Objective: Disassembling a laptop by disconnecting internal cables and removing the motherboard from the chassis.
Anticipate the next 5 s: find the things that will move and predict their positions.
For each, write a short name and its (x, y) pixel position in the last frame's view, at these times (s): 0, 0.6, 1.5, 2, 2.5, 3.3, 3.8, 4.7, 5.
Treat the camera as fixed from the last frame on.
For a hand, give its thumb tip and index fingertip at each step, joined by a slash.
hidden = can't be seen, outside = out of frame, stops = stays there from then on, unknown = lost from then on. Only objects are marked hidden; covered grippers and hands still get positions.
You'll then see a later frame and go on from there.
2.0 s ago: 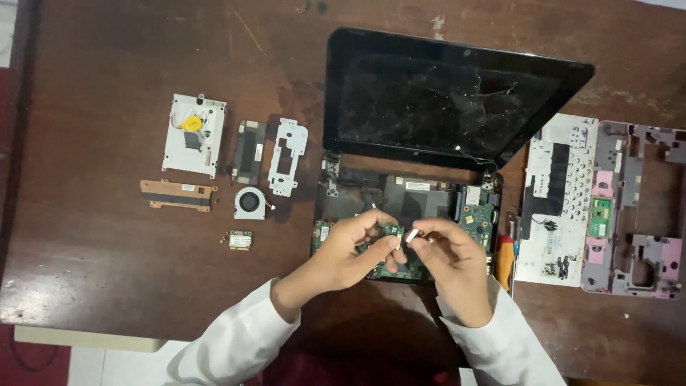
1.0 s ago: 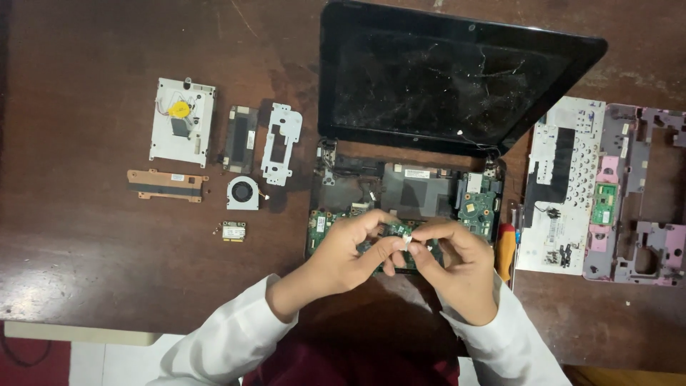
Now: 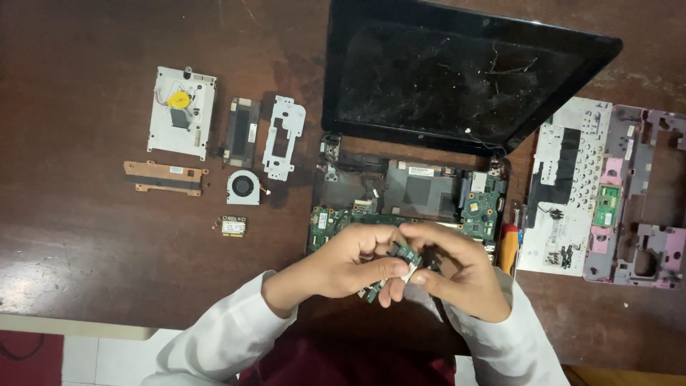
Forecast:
small green circuit board: (399, 258) (399, 266) (397, 266) (401, 295) (409, 240) (393, 223) (394, 220) (389, 214) (371, 179)
short black cable with white connectors: (419, 268) (422, 275) (418, 278) (424, 265) (429, 253) (401, 240) (403, 236) (417, 199) (385, 211)
left hand: (408, 266)/(414, 266) (408, 274)/(405, 275) (403, 277)/(396, 275) (415, 306)/(410, 288) (390, 247)/(396, 229) (350, 210)/(365, 206) (356, 213)/(366, 195) (332, 192)/(330, 192) (320, 164)/(327, 146)
right hand: (413, 274)/(406, 227) (405, 282)/(398, 251) (396, 283)/(397, 252) (414, 309)/(398, 252) (441, 240)/(435, 214) (408, 232)/(407, 228) (412, 235)/(419, 210) (418, 225)/(414, 224) (402, 205)/(404, 176)

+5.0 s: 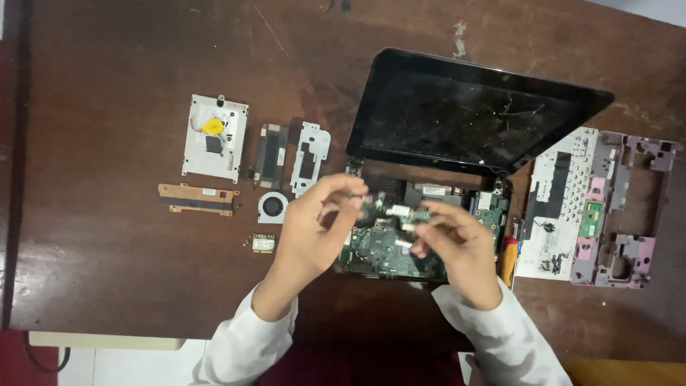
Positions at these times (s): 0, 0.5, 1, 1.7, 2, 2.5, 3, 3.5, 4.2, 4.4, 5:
small green circuit board: (397, 211) (378, 198) (378, 197) (379, 199) (379, 199) (378, 201) (378, 199) stops
short black cable with white connectors: (405, 236) (392, 219) (386, 218) stops
left hand: (357, 203)/(363, 186) (330, 190)/(335, 174) (345, 192)/(354, 174) (349, 186)/(351, 184) (339, 177)/(342, 189) (340, 178)/(344, 194) (340, 178)/(337, 183) (349, 181)/(332, 184) (375, 233)/(372, 219) (377, 223)/(376, 204) (370, 217)/(365, 219)
right hand: (421, 231)/(422, 204) (404, 212)/(405, 192) (397, 208)/(400, 192) (398, 211)/(401, 191) (398, 212)/(401, 188) (395, 211)/(398, 190) (397, 210)/(399, 188) (398, 211)/(400, 190) (397, 215)/(399, 204) (402, 210)/(403, 195) (388, 232)/(394, 213)

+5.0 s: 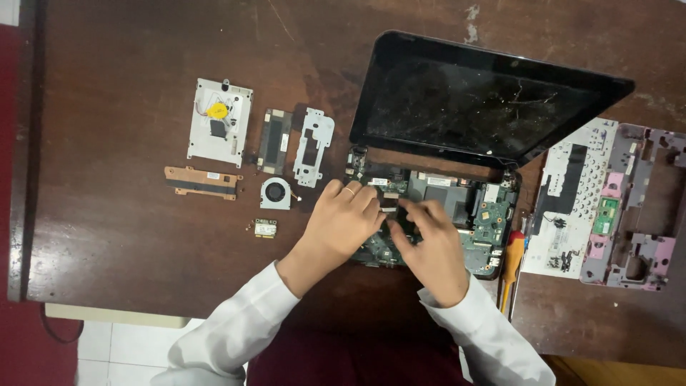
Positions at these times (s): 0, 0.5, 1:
right hand: (394, 220)/(400, 202) (388, 219)/(400, 201) (409, 216)/(401, 202)

